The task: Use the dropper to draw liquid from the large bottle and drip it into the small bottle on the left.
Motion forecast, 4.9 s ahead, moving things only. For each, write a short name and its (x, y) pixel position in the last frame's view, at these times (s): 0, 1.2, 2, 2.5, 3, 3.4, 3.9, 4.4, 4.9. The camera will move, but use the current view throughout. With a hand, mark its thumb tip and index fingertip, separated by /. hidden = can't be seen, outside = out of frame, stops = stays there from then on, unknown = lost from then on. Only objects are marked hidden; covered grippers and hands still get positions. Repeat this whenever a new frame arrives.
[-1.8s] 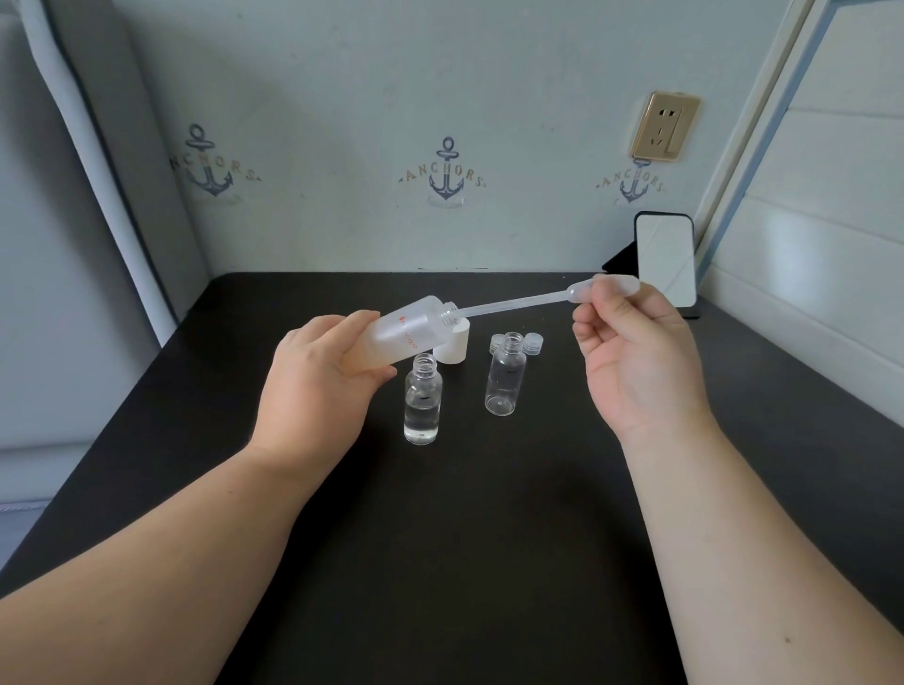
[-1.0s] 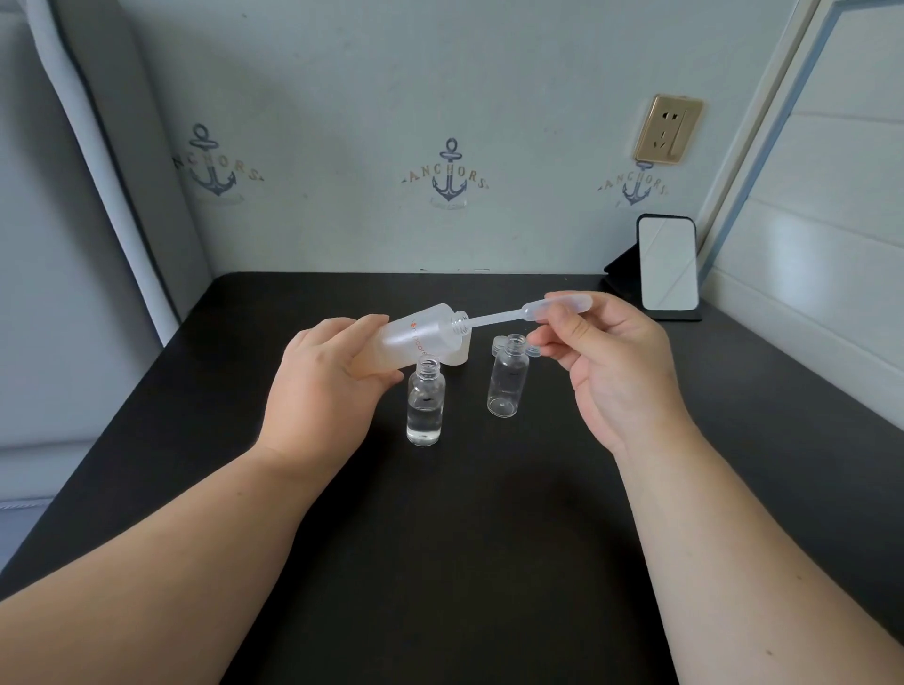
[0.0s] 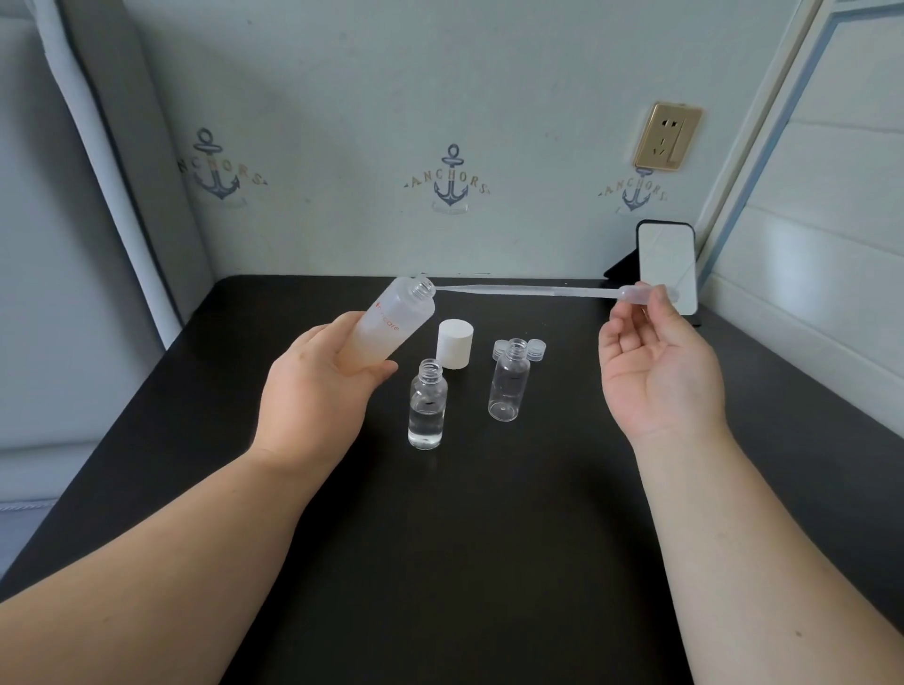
plastic dropper: (551, 291) (548, 327) (546, 329) (545, 328) (545, 329) (545, 331) (543, 326) (545, 308) (543, 283)
left hand: (385, 357)/(375, 328) (357, 346)/(359, 327) (445, 412)/(425, 405) (444, 412)/(422, 411) (445, 412)/(425, 409) (446, 413)/(429, 410) (442, 413)/(426, 403) (375, 338)/(318, 291) (395, 359)/(381, 348)
right hand: (645, 289)/(632, 295) (625, 296)/(618, 299) (626, 294)/(626, 302) (621, 295)/(627, 299) (618, 297)/(626, 297) (618, 298)/(625, 294) (627, 296)/(626, 295) (632, 295)/(623, 294) (637, 284)/(631, 289)

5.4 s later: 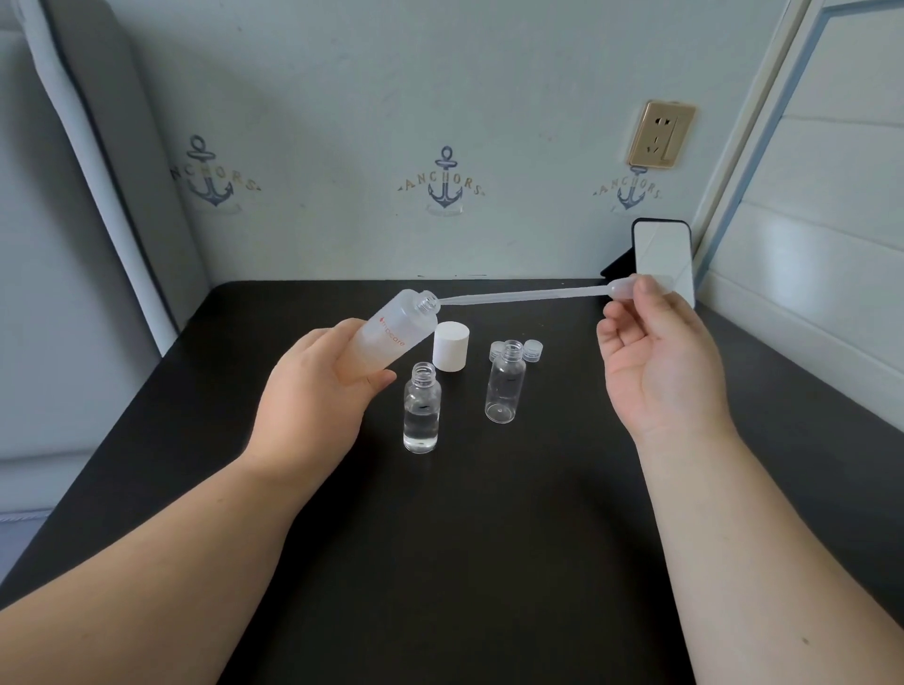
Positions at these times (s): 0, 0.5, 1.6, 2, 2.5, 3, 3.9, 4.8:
large frosted orange bottle: (379, 340) (396, 348) (389, 346) (373, 336) (350, 331) stops
plastic dropper: (540, 294) (486, 322) (504, 311) (540, 291) (537, 322) (541, 327) stops
left hand: (384, 369)/(376, 339) (390, 377)/(379, 328) (388, 374)/(376, 326) (381, 361)/(371, 342) (379, 350)/(347, 334) (340, 332)/(310, 302) (435, 420)/(423, 415) (435, 421)/(423, 416)
right hand: (633, 286)/(631, 289) (550, 310)/(550, 307) (580, 298)/(568, 298) (635, 287)/(619, 293) (623, 292)/(620, 297) (616, 294)/(614, 303) (620, 295)/(620, 303) (614, 297)/(620, 296)

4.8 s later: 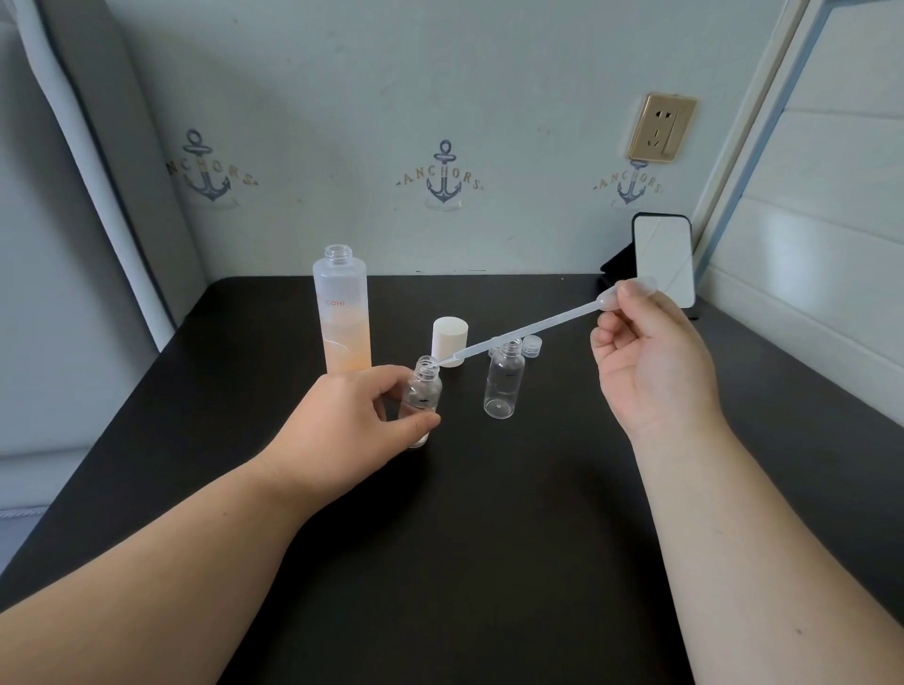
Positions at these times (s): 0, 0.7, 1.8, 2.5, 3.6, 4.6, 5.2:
large frosted orange bottle: (343, 326) (343, 326) (358, 326) (373, 336) (395, 338) (355, 324) (345, 326)
plastic dropper: (540, 325) (538, 319) (535, 290) (538, 292) (472, 318) (529, 282) (536, 320)
left hand: (433, 416)/(421, 411) (436, 419)/(425, 403) (378, 356)/(361, 338) (373, 365)/(370, 331) (378, 370)/(370, 312) (362, 352)/(355, 332) (370, 346)/(341, 325)
right hand: (613, 291)/(620, 290) (619, 290)/(619, 289) (625, 282)/(620, 286) (627, 283)/(624, 286) (526, 314)/(528, 306) (623, 287)/(614, 287) (616, 291)/(613, 296)

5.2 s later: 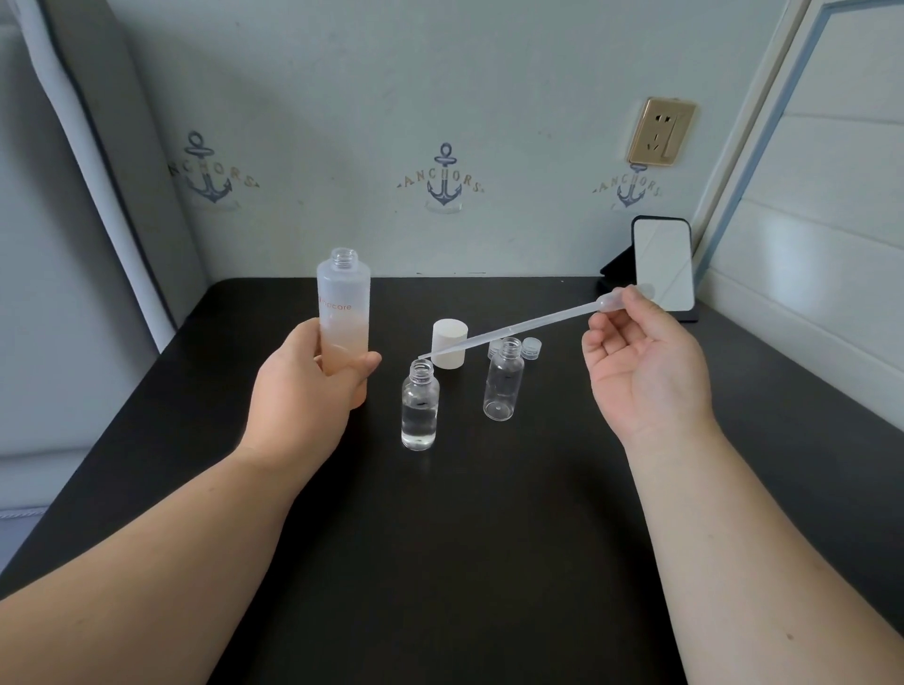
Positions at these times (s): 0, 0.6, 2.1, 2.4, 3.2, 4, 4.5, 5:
large frosted orange bottle: (345, 328) (342, 328) (342, 328) (342, 328) (342, 328) (369, 333) (371, 334) (382, 342)
plastic dropper: (535, 322) (537, 326) (538, 330) (537, 329) (536, 320) (532, 283) (534, 290) (516, 305)
left hand: (370, 347)/(341, 327) (320, 337)/(301, 298) (432, 427)/(428, 415) (432, 426)/(428, 416) (342, 327)/(341, 336) (380, 361)/(374, 337) (373, 364)/(371, 333) (376, 375)/(370, 320)
right hand: (615, 294)/(612, 299) (613, 296)/(612, 303) (608, 298)/(619, 299) (607, 297)/(617, 297) (619, 294)/(620, 300) (624, 285)/(618, 285) (626, 287)/(623, 290) (582, 298)/(593, 297)

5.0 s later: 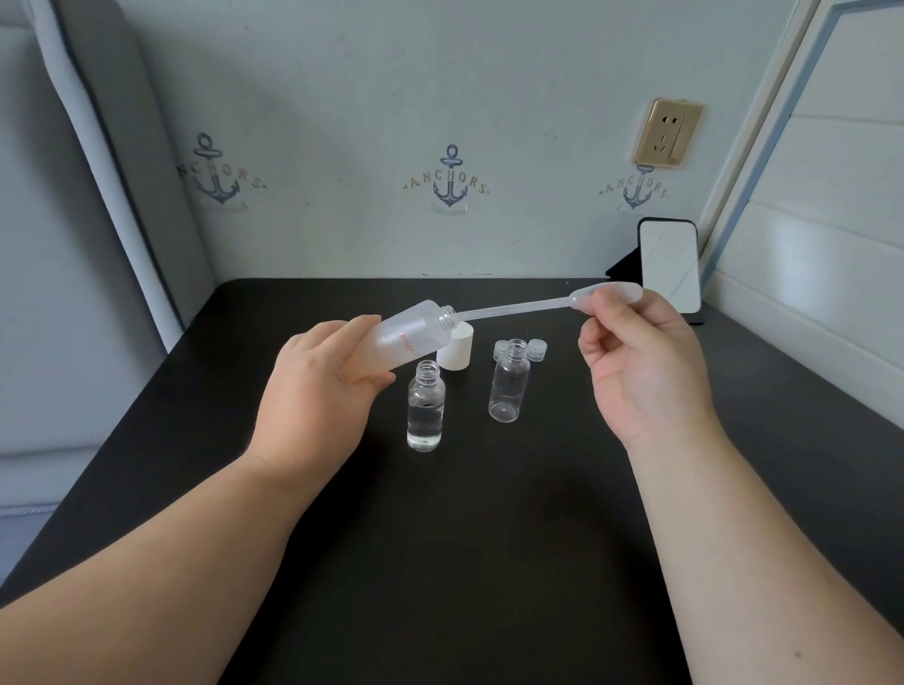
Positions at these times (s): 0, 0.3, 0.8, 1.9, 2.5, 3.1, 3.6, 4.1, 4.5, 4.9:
large frosted orange bottle: (388, 343) (396, 345) (399, 343) (354, 324) (336, 327) stops
plastic dropper: (523, 306) (481, 323) (478, 322) (544, 299) (544, 327) stops
left hand: (383, 375)/(377, 321) (386, 378)/(382, 323) (386, 376)/(378, 319) (368, 351)/(355, 329) (368, 343)/(325, 313) (419, 407)/(425, 370) (440, 426)/(434, 405) stops
right hand: (588, 299)/(600, 299) (537, 315)/(542, 314) (537, 314)/(536, 311) (635, 288)/(628, 294) (625, 294)/(624, 301) (624, 294)/(628, 301) (621, 295)/(633, 298) (619, 296)/(630, 295) (617, 295)/(627, 293) (616, 296)/(624, 291)

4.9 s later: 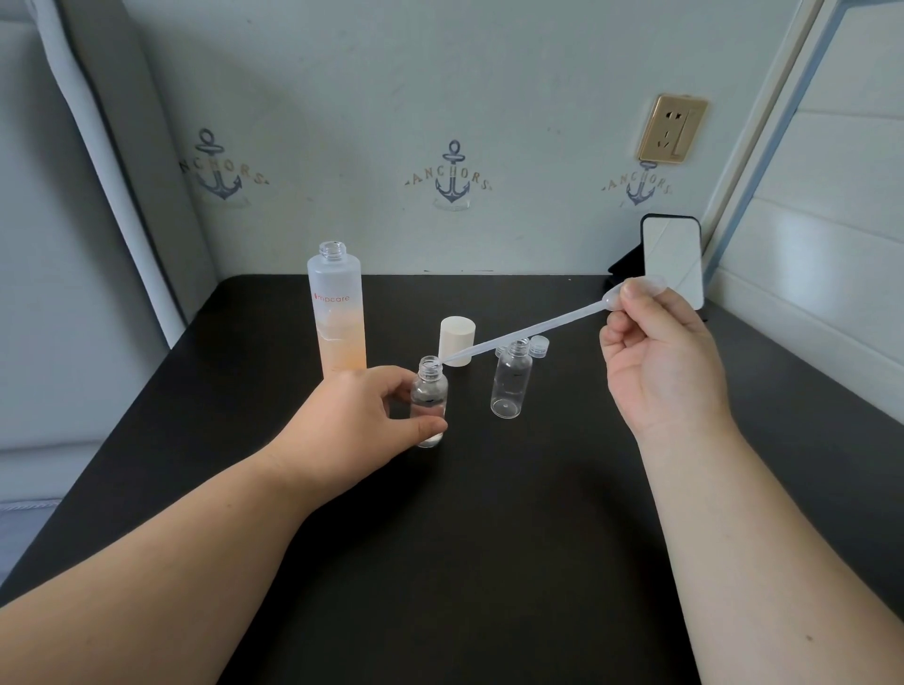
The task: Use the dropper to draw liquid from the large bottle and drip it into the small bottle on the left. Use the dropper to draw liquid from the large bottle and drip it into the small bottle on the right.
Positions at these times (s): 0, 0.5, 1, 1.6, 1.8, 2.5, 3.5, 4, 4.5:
plastic dropper: (548, 323) (548, 323) (554, 318) (548, 304) (546, 298) (548, 298) (548, 294) (528, 287) (529, 307)
small clear bottle with liquid: (429, 403) (429, 403) (431, 399) (453, 381) (464, 372) (476, 364) stops
small empty clear bottle: (511, 380) (511, 380) (511, 380) (511, 380) (511, 380) (511, 380) (509, 380) (437, 423) (433, 426)
left hand: (444, 422)/(436, 407) (444, 422)/(436, 405) (444, 422)/(438, 401) (464, 396)/(447, 393) (474, 387)/(461, 378) (469, 368)/(457, 337) (522, 362)/(498, 355) (460, 417)/(437, 395) (354, 299)/(348, 303)
right hand: (619, 292)/(627, 287) (617, 292)/(624, 287) (635, 292)/(635, 295) (618, 313)/(619, 312) (613, 314)/(612, 313) (611, 314)/(609, 312) (615, 312)/(611, 311) (602, 290)/(599, 290) (602, 305)/(601, 307)

